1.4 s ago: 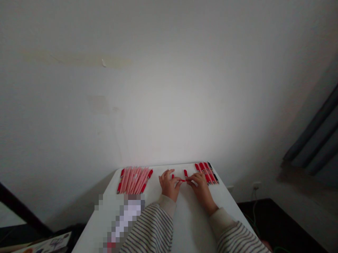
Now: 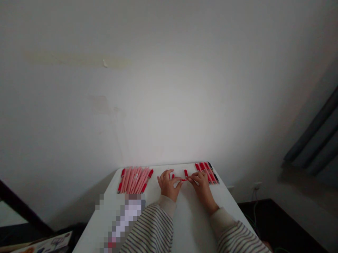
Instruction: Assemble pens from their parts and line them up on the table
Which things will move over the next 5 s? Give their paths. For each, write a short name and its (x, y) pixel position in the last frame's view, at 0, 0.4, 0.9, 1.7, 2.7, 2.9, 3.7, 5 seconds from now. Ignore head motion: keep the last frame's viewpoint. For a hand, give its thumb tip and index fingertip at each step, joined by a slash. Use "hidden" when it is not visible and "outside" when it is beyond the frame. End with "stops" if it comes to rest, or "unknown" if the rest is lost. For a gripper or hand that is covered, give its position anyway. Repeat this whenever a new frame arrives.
red pen cap: (186, 173) (186, 173) (189, 179) (192, 178) (189, 180) (188, 178) hidden (188, 179)
thin red ink refill: (183, 180) (181, 179) (179, 179) (180, 179) (182, 182) (182, 181) (189, 175) hidden
left hand: (180, 182)/(182, 180) (178, 181)/(179, 179) (175, 181)/(177, 179) (174, 181)/(175, 179) (178, 184)/(179, 182) (178, 184)/(178, 181) (175, 182)/(174, 179) (173, 182)/(174, 181)

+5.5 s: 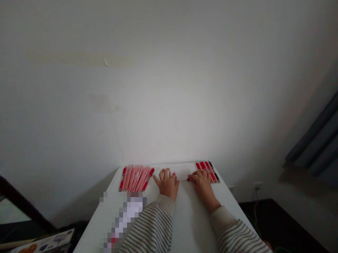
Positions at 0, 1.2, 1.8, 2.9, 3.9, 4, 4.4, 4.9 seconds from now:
clear pen barrel with red grip: (174, 175) (174, 175) (174, 175) (175, 177) (178, 178) (178, 178) (179, 178) (182, 179)

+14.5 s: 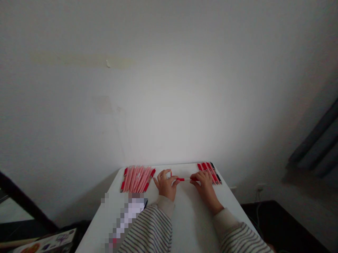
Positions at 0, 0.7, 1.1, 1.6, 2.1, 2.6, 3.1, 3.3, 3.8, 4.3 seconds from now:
clear pen barrel with red grip: (184, 180) (184, 181) (184, 180) (184, 180) (184, 179) (186, 176) (186, 176) (186, 177) (187, 176) (188, 174)
left hand: (178, 181)/(178, 179) (177, 181)/(179, 180) (177, 181)/(178, 180) (177, 180)/(178, 179) (177, 181)/(178, 177) (173, 183)/(172, 182) (171, 183)/(171, 183) (171, 183)/(171, 183) (170, 183)/(171, 182) (167, 179)/(168, 180)

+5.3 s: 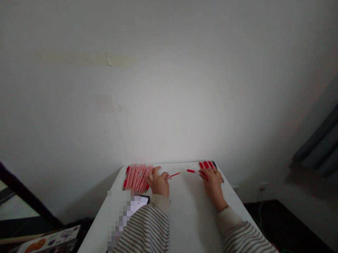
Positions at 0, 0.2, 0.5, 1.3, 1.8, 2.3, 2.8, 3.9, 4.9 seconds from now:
clear pen barrel with red grip: (194, 172) (194, 172) (195, 174) (187, 178) (187, 177) (187, 178) (187, 178) (189, 175) (189, 175)
thin red ink refill: (176, 174) (176, 175) (177, 177) (179, 178) (185, 177) (186, 178) (186, 178) (189, 175) (189, 175)
left hand: (167, 176)/(169, 177) (168, 176)/(170, 177) (169, 177)/(172, 178) (175, 177)/(176, 179) (177, 178)/(177, 174) (176, 178)/(178, 178) (176, 179)/(178, 178) (173, 181)/(172, 180) (172, 178)/(172, 179)
right hand: (201, 173)/(200, 171) (201, 174)/(199, 172) (203, 173)/(200, 171) (194, 178)/(192, 177) (194, 178)/(192, 176) (193, 178)/(191, 177) (193, 179)/(191, 177) (196, 176)/(194, 175) (196, 177)/(194, 175)

